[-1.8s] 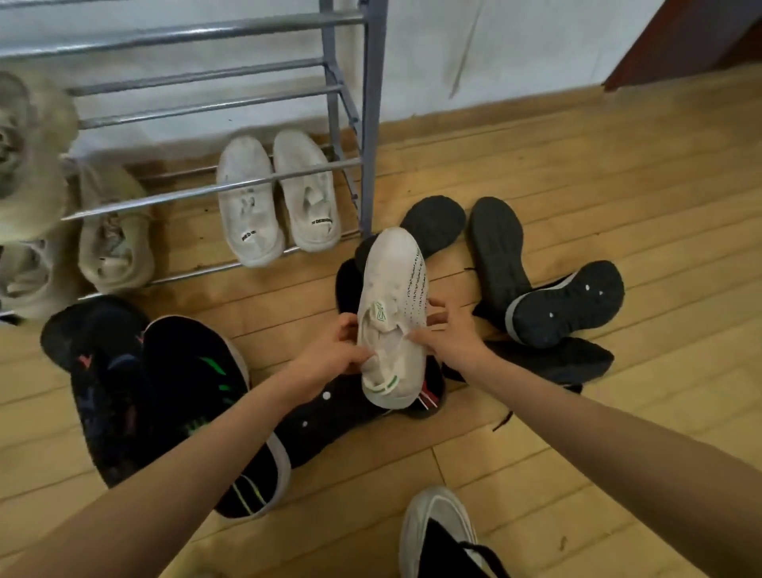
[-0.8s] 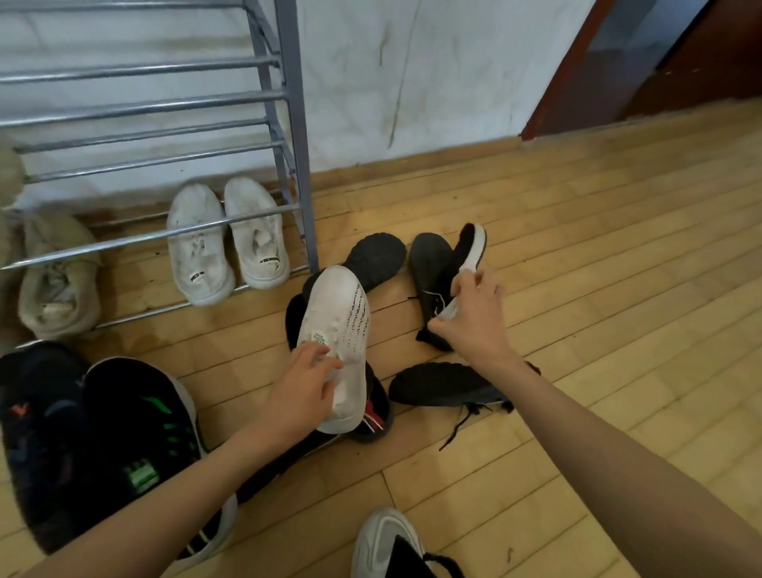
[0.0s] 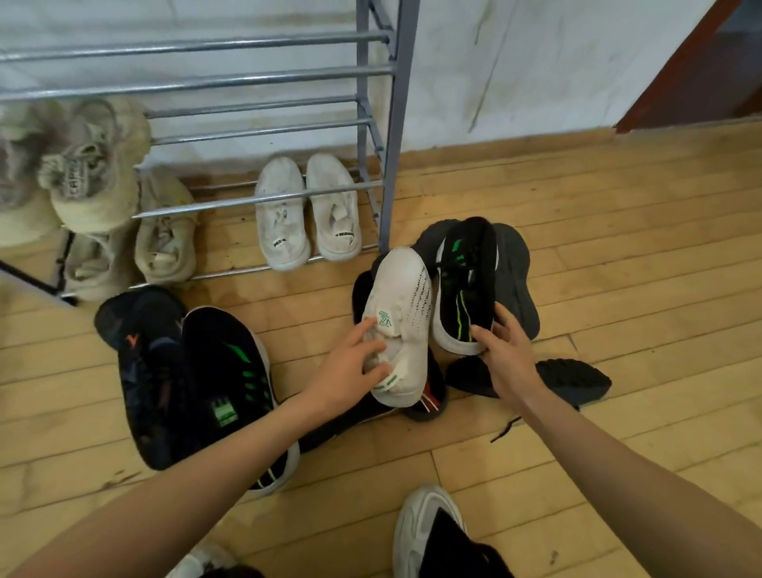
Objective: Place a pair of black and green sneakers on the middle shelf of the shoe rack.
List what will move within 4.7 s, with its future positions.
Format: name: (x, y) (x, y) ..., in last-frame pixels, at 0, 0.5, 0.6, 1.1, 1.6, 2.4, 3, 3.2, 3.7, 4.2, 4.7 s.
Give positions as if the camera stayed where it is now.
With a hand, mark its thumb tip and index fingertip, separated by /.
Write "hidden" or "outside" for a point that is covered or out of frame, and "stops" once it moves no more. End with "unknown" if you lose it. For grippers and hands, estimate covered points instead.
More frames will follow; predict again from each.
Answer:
black and green sneaker: (466, 286) (380, 299) (356, 309) (182, 354) (151, 378) (155, 377) (188, 230) (205, 171) (238, 147) (246, 153) (246, 150)
black and green sneaker: (236, 391) (236, 391) (236, 391) (236, 391) (238, 400) (251, 380) (285, 223) (302, 179) (312, 148) (319, 142) (317, 140)
left hand: (390, 364)/(386, 340) (360, 327)/(362, 325) (343, 368)/(345, 338) (178, 442)/(180, 397) (136, 470)/(135, 420) (143, 469)/(139, 413) (182, 331)/(178, 278) (188, 262)/(189, 218) (227, 197)/(235, 177) (227, 192)/(233, 173) (227, 191)/(238, 181)
right hand: (472, 328)/(489, 303) (385, 349)/(404, 314) (361, 361)/(378, 323) (265, 414)/(292, 388) (263, 436)/(279, 399) (296, 412)/(293, 389) (331, 286)/(323, 261) (338, 234)/(335, 212) (343, 173)/(333, 167) (353, 159)/(338, 152) (341, 166)/(346, 149)

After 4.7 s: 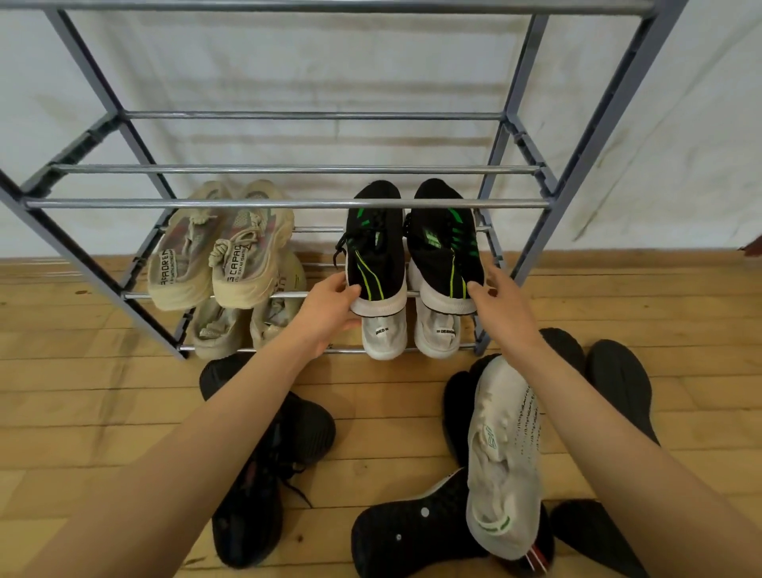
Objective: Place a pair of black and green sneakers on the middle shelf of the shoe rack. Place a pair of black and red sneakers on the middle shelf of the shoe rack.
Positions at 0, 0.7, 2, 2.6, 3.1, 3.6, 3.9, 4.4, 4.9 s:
white knit sneaker with green heel stripe: (505, 455) (505, 455) (505, 455) (505, 455) (505, 455) (542, 466) (588, 464) (589, 475) (584, 465)
white knit sneaker with green heel stripe: (417, 527) (417, 527) (417, 527) (417, 527) (417, 527) (452, 516) (444, 504) (439, 481) (489, 438)
black sneaker with red heel tab: (298, 422) (298, 422) (318, 430) (322, 435) (319, 428) stops
black sneaker with orange V marks: (255, 477) (246, 457) (253, 473) (255, 471) (253, 468) (251, 457) stops
left hand: (359, 287)/(367, 278) (257, 462)/(223, 433) (254, 498)/(246, 492) (254, 560)/(237, 490) (261, 538)/(237, 481) (432, 563)/(430, 480) (435, 536)/(427, 479) (427, 523)/(443, 482) (493, 486)/(480, 462)
right hand: (469, 277)/(473, 260) (304, 429)/(316, 386) (355, 452)/(365, 423) (370, 478)/(366, 459) (432, 466)/(441, 419) (518, 494)/(545, 441) (564, 478)/(578, 453) (443, 508)/(453, 469) (599, 480)/(635, 467)

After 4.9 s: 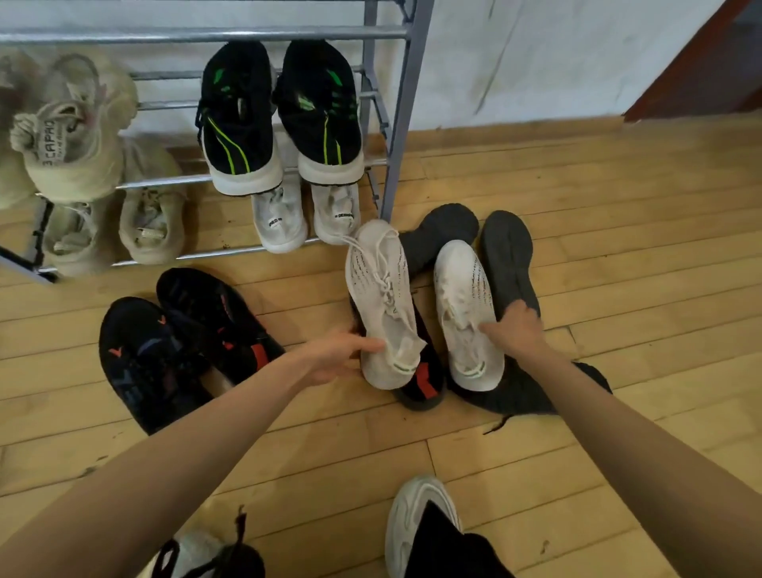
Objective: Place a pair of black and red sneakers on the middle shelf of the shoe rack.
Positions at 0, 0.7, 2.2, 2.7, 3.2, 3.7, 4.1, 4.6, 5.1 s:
white knit sneaker with green heel stripe: (468, 315) (472, 304) outside outside outside outside stops
white knit sneaker with green heel stripe: (383, 304) (389, 296) outside outside outside outside stops
black sneaker with red heel tab: (219, 324) (219, 324) (219, 324) (219, 324) (219, 324) (219, 324) (219, 324) (225, 335) (311, 351)
black sneaker with orange V marks: (150, 364) (150, 364) (150, 364) (150, 364) (150, 364) (150, 364) (150, 364) (156, 374) (229, 363)
left hand: (388, 343)/(382, 328) (369, 363)/(361, 314) outside outside outside outside (154, 367)/(150, 326) (156, 403)/(136, 394) (225, 387)/(220, 355)
right hand: (480, 324)/(511, 310) (480, 351)/(483, 345) outside outside outside (50, 133)/(20, 68) (242, 326)/(243, 289) (244, 362)/(256, 349) (327, 384)/(339, 380)

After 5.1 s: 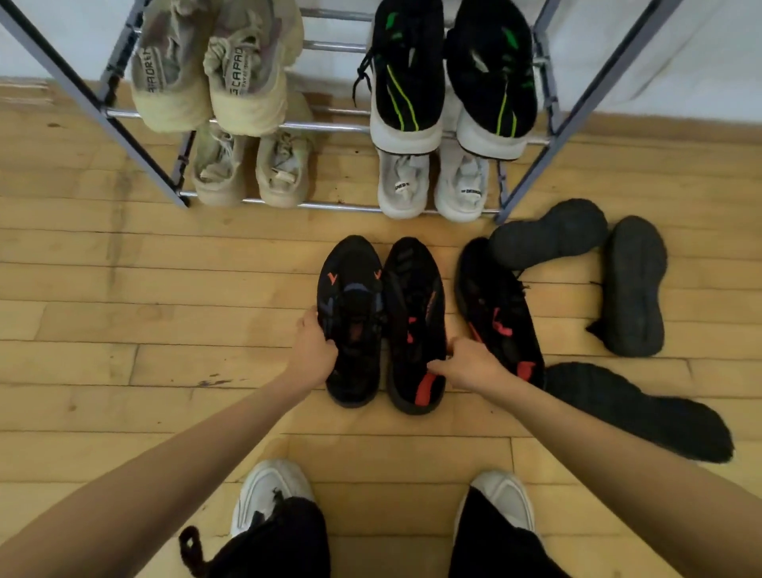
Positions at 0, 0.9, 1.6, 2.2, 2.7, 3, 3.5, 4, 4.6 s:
black sneaker with red heel tab: (414, 324) (416, 323) (416, 323) (412, 324) (435, 318) (472, 284) (550, 42) (539, 17) outside
black sneaker with red heel tab: (498, 312) (478, 323) (398, 317) (338, 305) (338, 299) (338, 266) (346, 8) (378, 55) outside
black sneaker with orange V marks: (350, 319) (360, 375) stops
left hand: (330, 340)/(326, 308) (411, 352)/(409, 329) (377, 350)/(382, 322) (324, 384)/(320, 330) (314, 382)/(309, 340) (296, 379)/(299, 321) (297, 239)/(280, 128) (297, 217)/(299, 120) outside
right hand: (426, 360)/(435, 359) (494, 353)/(486, 347) (457, 328)/(444, 344) (409, 395)/(419, 370) (458, 374)/(461, 352) (515, 364)/(515, 323) (588, 216)/(608, 139) (558, 153)/(565, 103) outside

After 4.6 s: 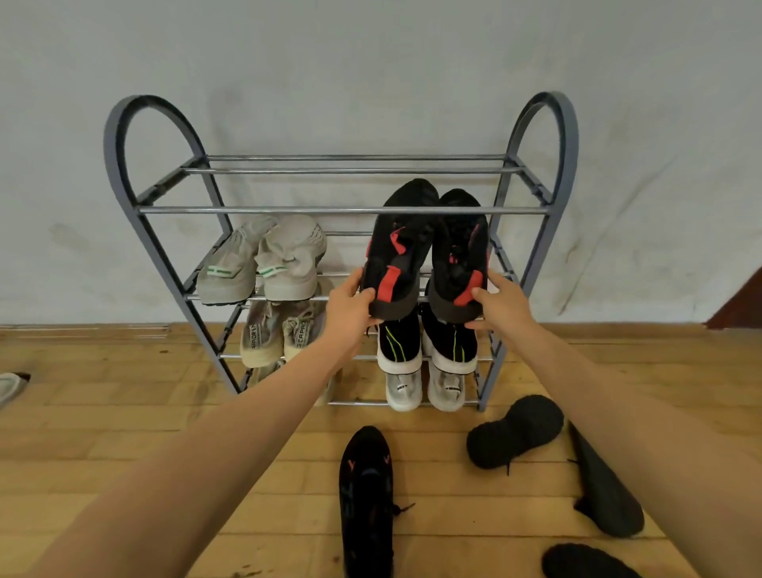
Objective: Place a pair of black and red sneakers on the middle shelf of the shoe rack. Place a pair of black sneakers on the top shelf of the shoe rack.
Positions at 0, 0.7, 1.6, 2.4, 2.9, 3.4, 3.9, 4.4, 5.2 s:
black sneaker with red heel tab: (458, 255) (460, 260) (460, 278) stops
black sneaker with red heel tab: (399, 249) (399, 260) (396, 274) stops
black sneaker with orange V marks: (367, 503) (367, 503) (367, 503) (421, 477) (437, 483) (435, 487) stops
black sneaker with orange V marks: (605, 479) (605, 479) (605, 479) (605, 479) (605, 479) (605, 479) (605, 479) (604, 460) (558, 475)
black sneaker with gray mesh pattern: (514, 431) (514, 431) (514, 431) (504, 427) (525, 442) (551, 462) (544, 476) (505, 478) (505, 478)
left hand: (372, 295)/(378, 266) (384, 279)/(384, 266) (351, 481)/(342, 455) (404, 491)/(399, 477) (423, 497)/(414, 482) (421, 519)/(410, 483) (414, 516)/(408, 482) (428, 511)/(424, 464) (440, 503)/(439, 474)
right hand: (473, 291)/(477, 267) (484, 276)/(477, 271) (422, 461)/(413, 439) (475, 444)/(481, 432) (487, 453)/(516, 426) (550, 493)/(574, 467) (549, 498)/(564, 481) (567, 498)/(582, 475) (585, 508)/(568, 511)

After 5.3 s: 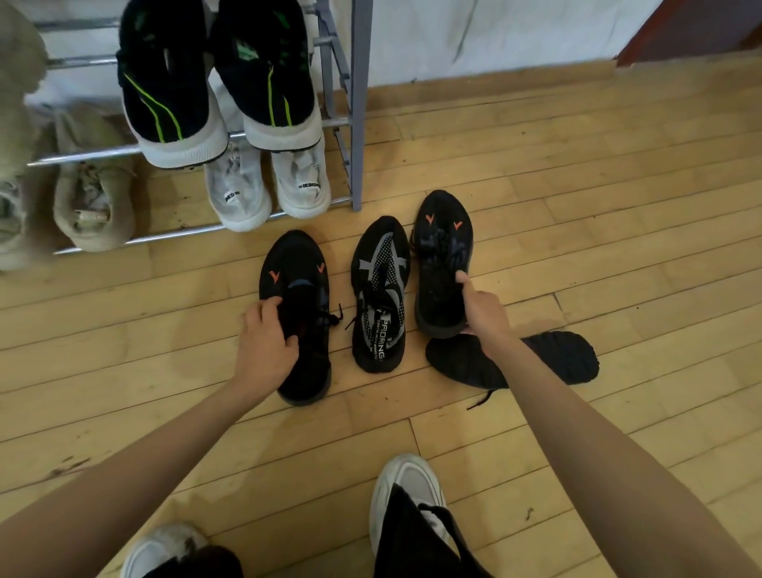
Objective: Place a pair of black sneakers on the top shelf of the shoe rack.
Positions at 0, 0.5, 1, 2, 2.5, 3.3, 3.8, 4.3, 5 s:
black sneaker with orange V marks: (296, 316) (296, 318) (266, 333) hidden hidden hidden hidden hidden hidden
black sneaker with orange V marks: (442, 262) (425, 258) (336, 321) hidden hidden hidden hidden hidden hidden
left hand: (293, 338)/(276, 300) (295, 381)/(295, 373) (259, 411)/(263, 387) outside unknown
right hand: (457, 274)/(457, 296) (441, 314)/(441, 289) (362, 365)/(353, 309) unknown

